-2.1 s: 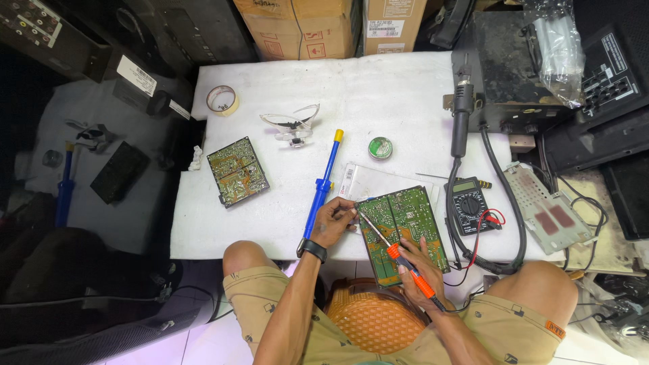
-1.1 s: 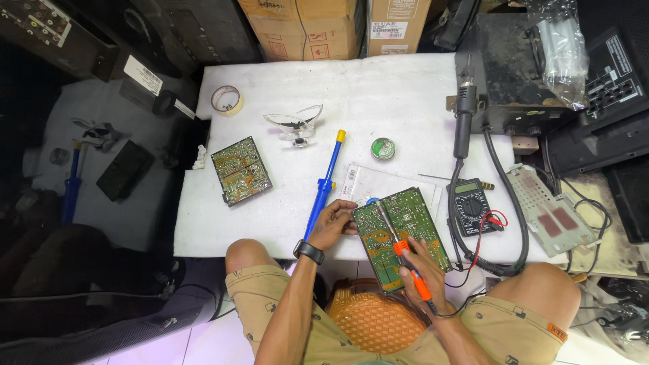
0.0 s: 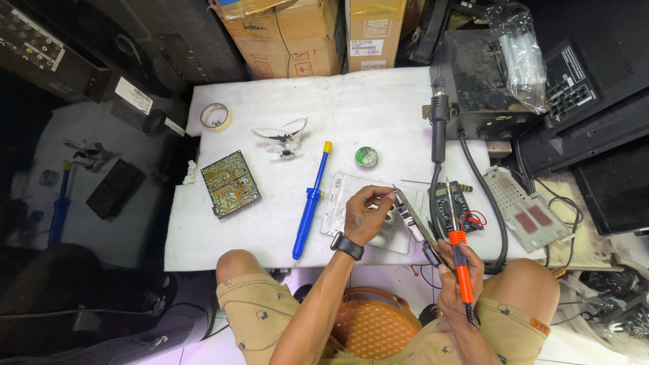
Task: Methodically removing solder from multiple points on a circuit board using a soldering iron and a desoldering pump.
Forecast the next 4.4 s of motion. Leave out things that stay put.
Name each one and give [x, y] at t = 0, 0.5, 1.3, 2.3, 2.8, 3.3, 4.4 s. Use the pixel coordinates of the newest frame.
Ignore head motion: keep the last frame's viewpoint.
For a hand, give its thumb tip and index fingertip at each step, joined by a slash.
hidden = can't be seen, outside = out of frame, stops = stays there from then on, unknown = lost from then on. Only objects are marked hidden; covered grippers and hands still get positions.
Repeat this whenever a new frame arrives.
orange-handled soldering iron: [458, 248] [454, 245] [424, 256] [447, 243] [395, 261] [412, 242] [407, 244]
large green circuit board: [418, 229] [415, 226] [404, 235] [410, 226] [392, 234] stops
left hand: [392, 195]/[394, 194] [391, 193]/[391, 193] [372, 222]/[367, 203] [388, 203]/[381, 190] [355, 216]/[352, 205] [354, 218]/[360, 219] [354, 218]/[360, 226]
right hand: [442, 266]/[460, 247] [439, 266]/[456, 245] [406, 280]/[423, 256] [428, 265]/[448, 241] [382, 288]/[390, 260] [417, 245]/[413, 237] [412, 248]/[410, 241]

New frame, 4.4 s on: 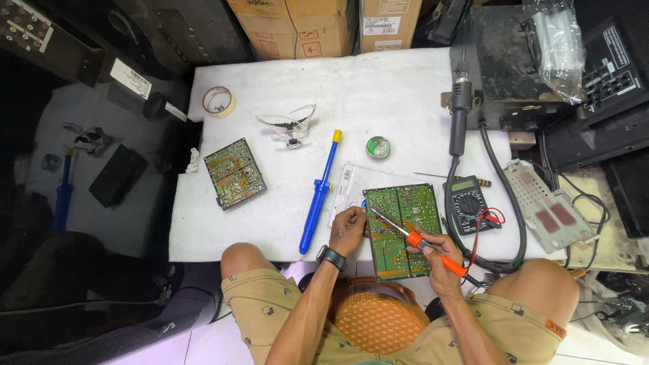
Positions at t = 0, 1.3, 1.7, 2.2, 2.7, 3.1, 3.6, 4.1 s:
orange-handled soldering iron: [421, 243] [421, 243] [420, 244] [420, 247] [419, 247] [425, 243] [457, 236] [478, 232]
large green circuit board: [403, 230] [403, 230] [404, 231] [403, 232] [404, 231] [403, 233] [431, 235] [439, 241]
left hand: [365, 213]/[370, 221] [365, 214]/[370, 221] [366, 213]/[370, 221] [366, 211]/[366, 222] [367, 210]/[367, 222] [364, 210]/[368, 218] [409, 221]/[404, 208] [422, 208]/[424, 203]
right hand: [426, 248]/[424, 240] [426, 247]/[423, 239] [426, 248]/[424, 240] [422, 251]/[421, 243] [421, 252]/[420, 242] [428, 255]/[431, 237] [421, 265]/[457, 230] [452, 265]/[480, 224]

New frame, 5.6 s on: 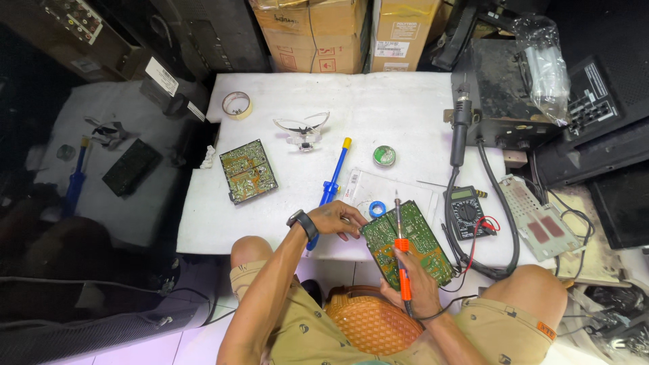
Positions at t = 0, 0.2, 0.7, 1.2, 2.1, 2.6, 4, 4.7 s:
orange-handled soldering iron: [403, 253] [397, 252] [395, 240] [409, 250] [400, 260] stops
left hand: [359, 233]/[367, 227] [360, 227]/[369, 219] [363, 214]/[369, 209] [360, 210]/[363, 206] stops
right hand: [382, 283]/[398, 250] [380, 274]/[392, 252] [372, 264]/[391, 238] [405, 262]/[403, 249] [402, 268]/[402, 255] stops

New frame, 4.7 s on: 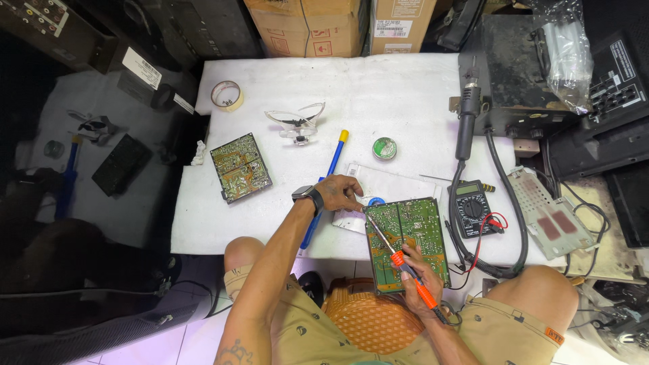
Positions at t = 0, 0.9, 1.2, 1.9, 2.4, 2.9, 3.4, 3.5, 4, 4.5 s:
right hand: [404, 272]/[404, 258] [403, 275]/[402, 258] [404, 272]/[404, 259] [408, 273]/[409, 259] [415, 271]/[418, 254] [413, 272]/[416, 256] [415, 273]/[417, 257] [414, 274]/[416, 256] [412, 273]/[410, 257] [408, 273]/[406, 256]

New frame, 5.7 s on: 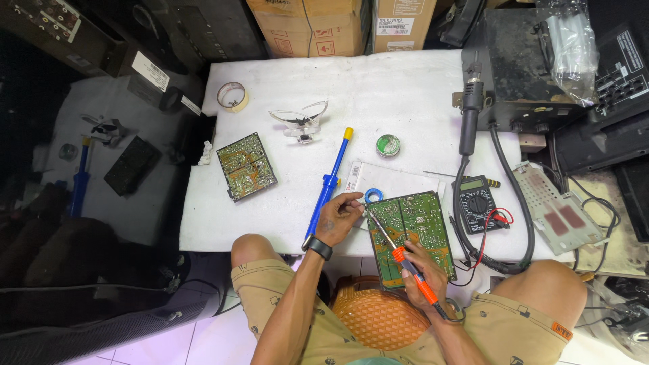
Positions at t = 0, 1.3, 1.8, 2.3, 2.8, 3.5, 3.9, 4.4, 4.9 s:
orange-handled soldering iron: [405, 262] [398, 265] [400, 265] [487, 236] [454, 271] [453, 325] [480, 323] [481, 300] [488, 298]
blue desoldering pump with yellow cap: [330, 184] [329, 183] [322, 184] [374, 275] [399, 317] [397, 317] [395, 322] [432, 346] [424, 335]
left hand: [362, 209]/[363, 196] [351, 201]/[350, 187] [329, 195]/[318, 183] [377, 311]/[362, 280] [402, 363]/[396, 302] [399, 345]/[390, 300] [401, 350]/[380, 306] [440, 356]/[424, 336] outside/[432, 327]
right hand: [405, 271]/[405, 253] [397, 275]/[398, 260] [399, 275]/[399, 260] [494, 253]/[494, 228] [468, 283]/[454, 260] [466, 347]/[457, 318] [487, 347]/[484, 326] [507, 325]/[492, 306] [509, 322]/[495, 301]

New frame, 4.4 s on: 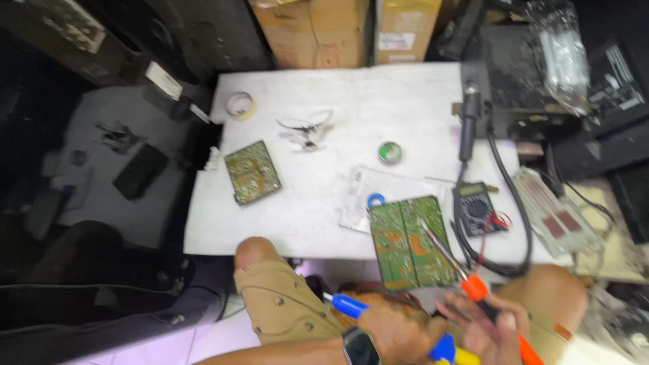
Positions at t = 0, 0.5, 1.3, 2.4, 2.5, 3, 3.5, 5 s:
orange-handled soldering iron: [482, 298] [488, 295] [399, 268] [399, 267] [399, 268] [399, 267] [400, 267] [405, 270]
blue desoldering pump with yellow cap: [434, 345] [427, 332] [320, 193] [328, 190] [328, 190] [328, 190] [329, 188] [305, 196]
left hand: [442, 352]/[426, 333] [436, 364]/[435, 324] [322, 201]/[317, 182] [334, 200]/[326, 179] [335, 201]/[326, 181] [335, 200]/[325, 178] [337, 200]/[328, 178] [313, 198]/[306, 183]
right hand: [507, 321]/[492, 304] [508, 317]/[495, 297] [396, 278]/[397, 260] [396, 278]/[397, 260] [396, 278]/[398, 259] [396, 278]/[399, 260] [397, 278]/[399, 260] [405, 281]/[406, 261]

